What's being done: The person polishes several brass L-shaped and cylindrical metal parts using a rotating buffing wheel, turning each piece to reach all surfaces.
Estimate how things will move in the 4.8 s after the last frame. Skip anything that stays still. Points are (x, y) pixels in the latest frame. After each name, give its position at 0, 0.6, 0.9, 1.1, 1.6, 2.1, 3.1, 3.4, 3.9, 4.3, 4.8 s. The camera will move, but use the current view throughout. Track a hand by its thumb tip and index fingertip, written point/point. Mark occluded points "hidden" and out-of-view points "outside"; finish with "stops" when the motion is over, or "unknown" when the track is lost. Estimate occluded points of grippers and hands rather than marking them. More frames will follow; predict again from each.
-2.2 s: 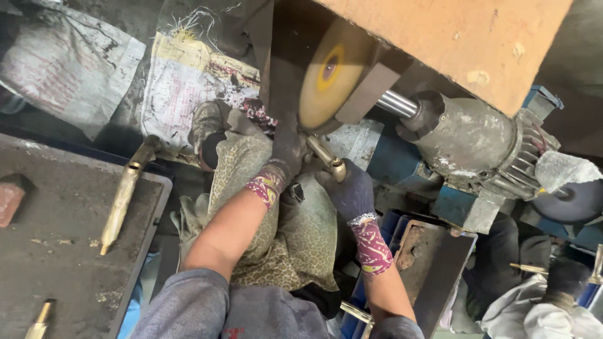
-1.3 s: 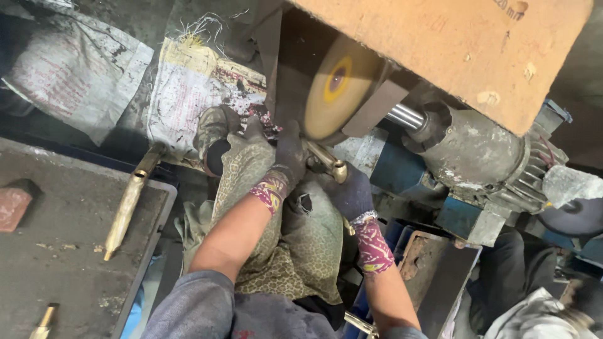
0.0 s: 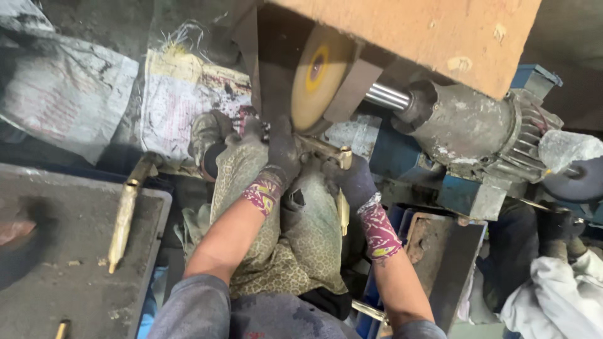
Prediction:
brass L-shaped part: (341, 158) (352, 171) (333, 171) (339, 174) (332, 174) (330, 174) (319, 172) (354, 204) outside outside (411, 337)
left hand: (286, 118)/(297, 125) (292, 120)/(315, 131) (287, 116)/(315, 124) (289, 113)/(318, 123) (286, 118)/(316, 120) (285, 119)/(314, 124) (282, 106)/(298, 112) (303, 136)/(328, 159) (471, 287)/(483, 257) (483, 312)/(494, 280) (460, 281)/(469, 255)
right hand: (326, 168)/(329, 167) (336, 169)/(336, 173) (318, 161)/(319, 167) (324, 166)/(326, 172) (319, 159)/(322, 168) (316, 160)/(319, 168) (317, 154)/(316, 161) (340, 216)/(346, 207) outside/(373, 324) (348, 338)/(364, 322) outside/(373, 334)

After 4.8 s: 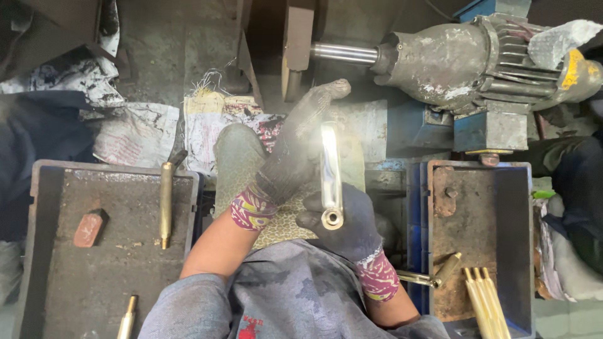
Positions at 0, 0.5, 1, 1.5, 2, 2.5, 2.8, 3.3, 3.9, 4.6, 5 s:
brass L-shaped part: (331, 186) (333, 185) (333, 187) (339, 182) (311, 167) (290, 159) (286, 158) (285, 153) (290, 157) (326, 172) (339, 204)
left hand: (323, 94)/(346, 87) (317, 91)/(342, 84) (326, 99)/(352, 89) (324, 95)/(346, 89) (279, 95)/(292, 119) (280, 106)/(302, 121) (277, 113)/(302, 126) (274, 110)/(300, 119) (275, 110)/(298, 119) (262, 62)/(303, 65) (312, 110)/(340, 74)
right hand: (297, 217)/(309, 203) (300, 217)/(308, 205) (295, 214)/(303, 201) (300, 210)/(306, 195) (298, 153)/(296, 157) (280, 135)/(277, 127) (278, 136)/(275, 124) (275, 131)/(276, 120) (284, 128)/(280, 123) (293, 203)/(290, 184) (291, 226)/(302, 206)

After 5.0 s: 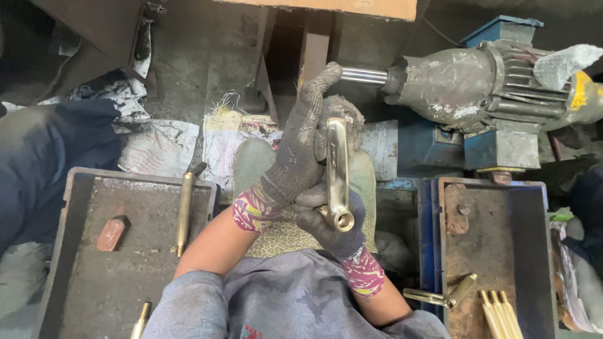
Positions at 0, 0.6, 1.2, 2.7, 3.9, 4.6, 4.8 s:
brass L-shaped part: (339, 188) (336, 196) (331, 200) (331, 197) (324, 202) (328, 185) (324, 185)
left hand: (315, 97)/(341, 72) (314, 101)/(343, 84) (310, 104)/(347, 82) (301, 119)/(319, 88) (314, 135)/(315, 101) (321, 160)/(316, 140) (325, 171)/(321, 152)
right hand: (295, 213)/(306, 194) (293, 223)/(303, 208) (294, 221)/(302, 210) (300, 233)/(305, 210) (307, 210)/(320, 192) (325, 187)/(327, 188) (323, 193)/(325, 191)

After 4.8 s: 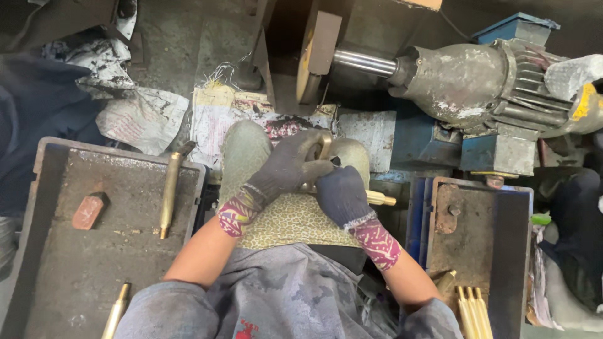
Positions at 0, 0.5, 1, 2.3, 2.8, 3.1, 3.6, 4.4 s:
brass L-shaped part: (325, 181) (308, 159) (298, 153) (298, 158) (298, 159) (311, 177) (334, 181) (295, 180)
left hand: (328, 169)/(325, 148) (307, 126)/(310, 124) (303, 113)/(303, 123) (304, 117)/(299, 127) (304, 114)/(303, 123) (304, 146)/(306, 143) (256, 180)/(268, 167) (228, 178)/(235, 179)
right hand: (322, 188)/(324, 186) (305, 173)/(307, 155) (301, 166)/(309, 159) (298, 173)/(309, 164) (302, 167)/(305, 157) (310, 189)/(310, 177) (316, 192)/(323, 176) (322, 148)/(305, 141)

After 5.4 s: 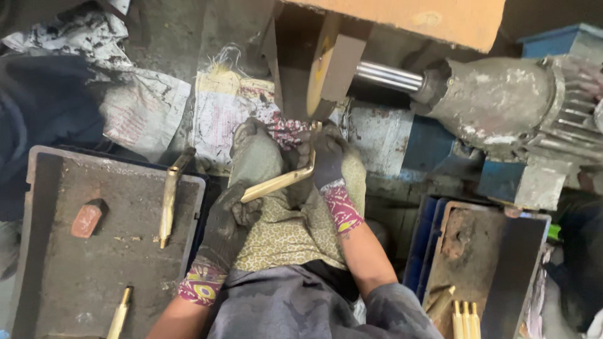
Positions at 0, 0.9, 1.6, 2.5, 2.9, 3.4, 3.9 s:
brass L-shaped part: (290, 178) (290, 182) (301, 247) (294, 288) (300, 271) (299, 289) outside
left hand: (241, 185)/(244, 191) (245, 193)/(253, 189) (227, 195)/(243, 200) (243, 190)/(256, 193) (273, 175)/(284, 179) (271, 185)/(283, 188) (271, 283)/(264, 267)
right hand: (314, 142)/(304, 138) (321, 133)/(308, 136) (337, 232)/(333, 203) (306, 333)/(319, 288) (295, 326)/(313, 292) (313, 329)/(323, 302) (319, 276)/(295, 248)

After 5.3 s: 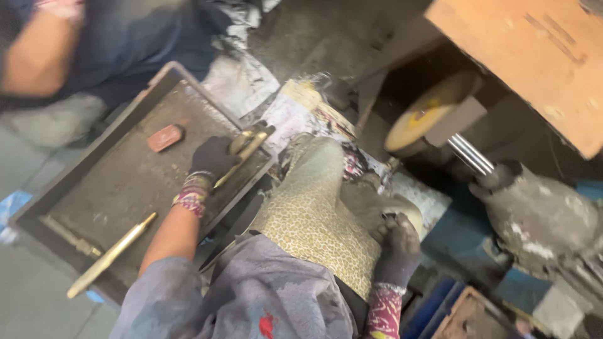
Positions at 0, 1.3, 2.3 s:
brass L-shaped part: (236, 149) (229, 121) (275, 140)
left hand: (240, 159)/(231, 149) (228, 133)/(226, 124) (330, 165)/(329, 148)
right hand: (403, 227)/(400, 216) (397, 201)/(390, 196) (389, 224)/(389, 215)

